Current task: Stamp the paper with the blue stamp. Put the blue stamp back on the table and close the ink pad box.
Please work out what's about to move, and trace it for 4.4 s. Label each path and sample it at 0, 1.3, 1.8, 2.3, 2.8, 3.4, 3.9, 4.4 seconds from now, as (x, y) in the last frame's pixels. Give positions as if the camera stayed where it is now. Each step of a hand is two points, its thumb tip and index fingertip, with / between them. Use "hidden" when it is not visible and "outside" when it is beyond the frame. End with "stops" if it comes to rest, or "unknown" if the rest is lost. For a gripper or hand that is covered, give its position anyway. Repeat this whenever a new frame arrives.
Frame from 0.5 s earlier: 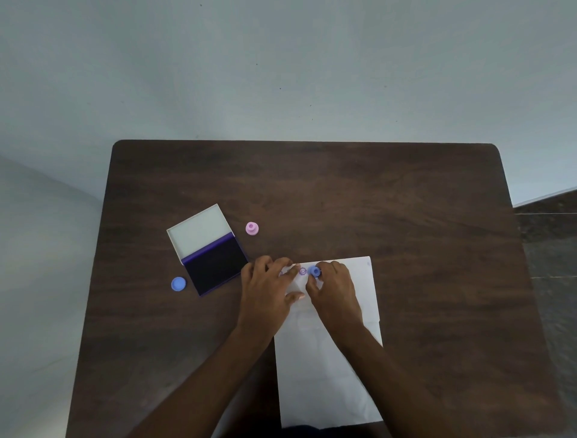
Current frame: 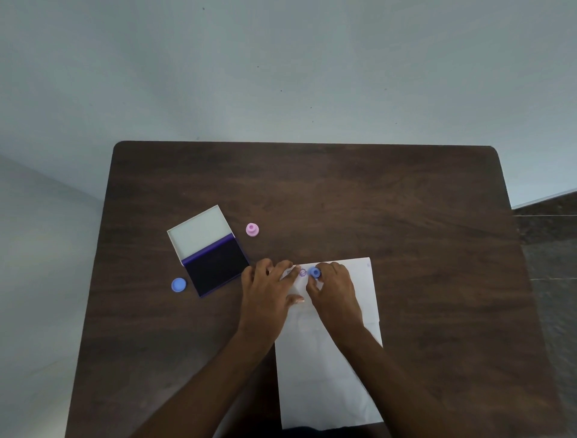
blue stamp: (315, 272) (340, 274) (277, 279) (243, 270) (241, 272) (241, 271) (237, 275) (225, 279)
round blue stamp cap: (179, 284) (179, 284) (179, 284) (179, 284) (174, 289) (182, 289) (190, 288) (212, 279)
left hand: (304, 292)/(294, 259) (302, 296)/(288, 263) (192, 303)/(187, 298) (183, 292)/(167, 280) (176, 289)/(169, 284) (159, 287)/(166, 274) (194, 295)/(189, 269) (220, 288)/(209, 272)
right hand: (307, 276)/(319, 267) (333, 274)/(341, 279) (273, 283)/(283, 277) (243, 273)/(252, 265) (242, 274)/(250, 266) (240, 274)/(250, 266) (236, 278)/(244, 267) (225, 283)/(228, 273)

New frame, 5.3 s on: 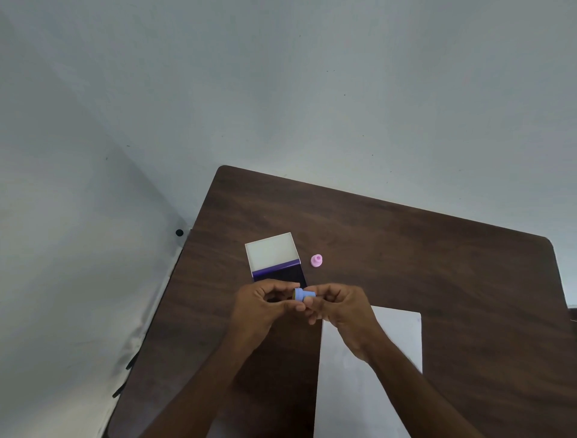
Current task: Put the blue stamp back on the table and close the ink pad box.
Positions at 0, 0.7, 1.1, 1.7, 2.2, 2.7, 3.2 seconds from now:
blue stamp: (306, 294) (334, 276) (330, 269) (326, 269) hidden hidden hidden
round blue stamp cap: (298, 294) (327, 277) (327, 270) hidden hidden hidden hidden
ink pad box with hinged lid: (276, 266) (276, 266) (276, 266) (276, 266) (276, 266) (276, 268) (280, 283)
left hand: (300, 304)/(295, 287) (304, 295)/(298, 284) (303, 290)/(298, 288) (257, 270)/(255, 262) (246, 259)/(238, 251) (245, 261)/(239, 250) (224, 274)/(240, 273)
right hand: (306, 297)/(304, 293) (330, 275)/(335, 276) (325, 270)/(329, 275) (325, 253)/(328, 246) (294, 246)/(293, 243) (301, 245)/(296, 236) (316, 264)/(314, 255)

